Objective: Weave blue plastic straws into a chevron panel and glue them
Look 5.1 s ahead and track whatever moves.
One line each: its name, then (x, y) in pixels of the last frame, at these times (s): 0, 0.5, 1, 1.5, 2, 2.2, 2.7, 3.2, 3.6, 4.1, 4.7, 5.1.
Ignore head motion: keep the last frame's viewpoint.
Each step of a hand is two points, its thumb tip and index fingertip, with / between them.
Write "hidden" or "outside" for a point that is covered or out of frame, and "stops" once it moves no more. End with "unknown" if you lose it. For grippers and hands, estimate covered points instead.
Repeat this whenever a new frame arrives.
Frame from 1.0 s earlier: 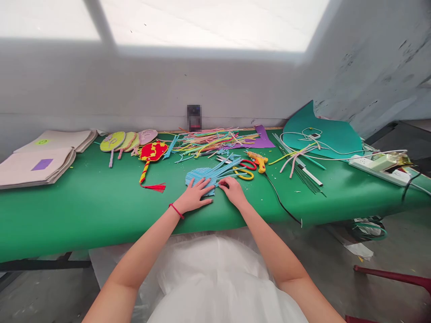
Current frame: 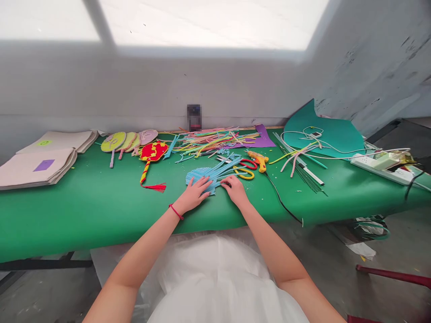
blue woven straw panel: (204, 178) (204, 178) (203, 181) (209, 171) (196, 155) (195, 155) (205, 158) (208, 158) (207, 157) (208, 157) (205, 160) (200, 156)
left hand: (210, 193)/(214, 182) (202, 184)/(203, 173) (193, 179)/(189, 171) (200, 168)/(195, 156) (185, 154)/(179, 147) (184, 154)/(179, 148) (184, 157)/(200, 157) (201, 162)/(203, 161) (196, 158)/(200, 161) (193, 156)/(198, 160) (199, 160)/(201, 160) (197, 159)/(197, 156)
right hand: (223, 183)/(220, 184) (215, 187)/(212, 181) (221, 182)/(215, 178) (220, 182)/(218, 176) (212, 153)/(214, 166) (219, 153)/(218, 162) (222, 154)/(222, 152) (224, 153)/(223, 153) (222, 153)/(222, 153) (224, 152)/(223, 155) (221, 153)/(220, 154) (206, 163)/(208, 164)

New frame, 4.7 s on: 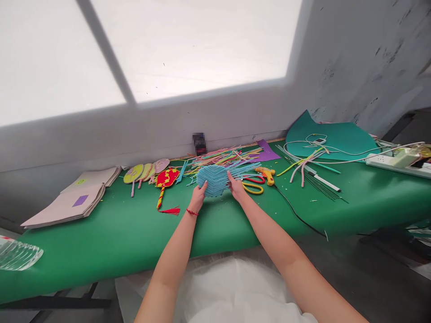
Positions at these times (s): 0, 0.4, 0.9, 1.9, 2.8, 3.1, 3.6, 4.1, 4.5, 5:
blue woven straw panel: (213, 180) (208, 178) (206, 178) (192, 175) (201, 175) (207, 177) (212, 182) (208, 179) (209, 180) (211, 183)
left hand: (208, 181)/(209, 181) (206, 181)/(206, 177) (204, 180)/(203, 176) (188, 180)/(188, 175) (198, 179)/(197, 175) (204, 181)/(204, 176) (209, 183)/(209, 179) (204, 180)/(204, 177) (194, 177)/(201, 175) (206, 182)/(206, 179)
right hand: (227, 172)/(227, 173) (215, 183)/(217, 184) (216, 183)/(218, 181) (241, 169)/(238, 172) (223, 178)/(220, 173) (222, 176)/(220, 177) (223, 176)/(222, 174) (222, 177)/(220, 181) (221, 178)/(223, 181) (226, 173)/(226, 180)

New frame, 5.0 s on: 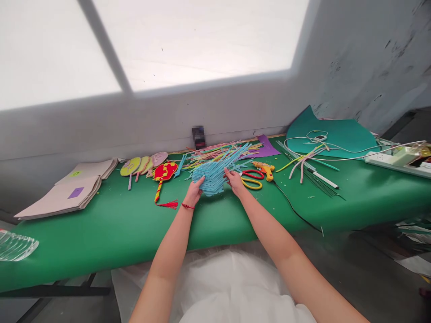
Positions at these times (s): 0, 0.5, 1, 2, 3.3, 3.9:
blue woven straw panel: (209, 178) (212, 182) (210, 192) stops
single blue plastic straw: hidden hidden hidden (190, 174) (207, 177) (213, 178)
left hand: (205, 176)/(205, 174) (206, 178)/(206, 177) (200, 186)/(199, 183) (189, 177)/(188, 179) (198, 178)/(198, 172) (209, 180)/(210, 187)

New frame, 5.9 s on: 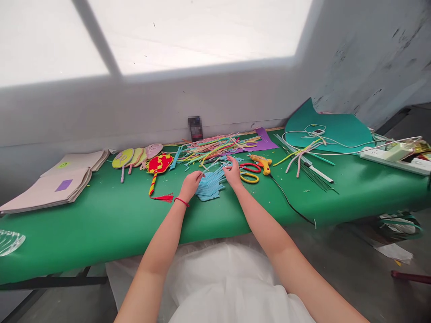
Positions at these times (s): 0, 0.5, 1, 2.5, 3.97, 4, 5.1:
single blue plastic straw: (213, 168) (209, 173) (207, 190) (214, 196) (213, 197) (214, 197) hidden
left hand: (202, 175)/(205, 179) (202, 176)/(204, 178) (194, 189)/(197, 182) (204, 204)/(199, 190) (203, 206)/(202, 194) (204, 206)/(202, 194) unknown
right hand: (223, 164)/(226, 159) (212, 173)/(215, 174) (214, 191)/(216, 194) (216, 197)/(216, 199) (216, 198)/(217, 200) (216, 198)/(217, 200) (211, 195)/(211, 197)

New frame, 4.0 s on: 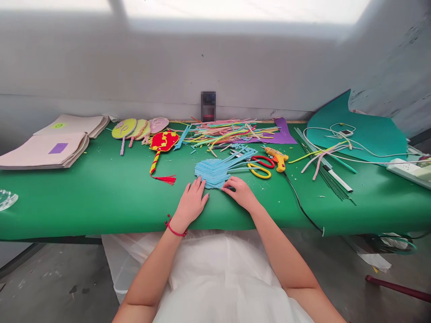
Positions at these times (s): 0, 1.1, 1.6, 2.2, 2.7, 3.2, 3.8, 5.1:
right hand: (222, 188)/(223, 190) (217, 184)/(216, 186) (217, 182)/(217, 186) (217, 181)/(217, 186) (214, 183)/(217, 186) (221, 182)/(223, 180) (221, 181)/(225, 182) (280, 156)/(281, 156)

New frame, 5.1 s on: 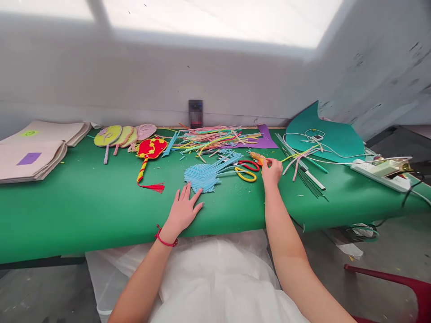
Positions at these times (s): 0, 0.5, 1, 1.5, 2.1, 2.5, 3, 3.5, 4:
yellow-orange hot glue gun: (261, 160) (263, 161) (261, 158) (257, 156) (234, 173) (240, 172) (246, 176) stops

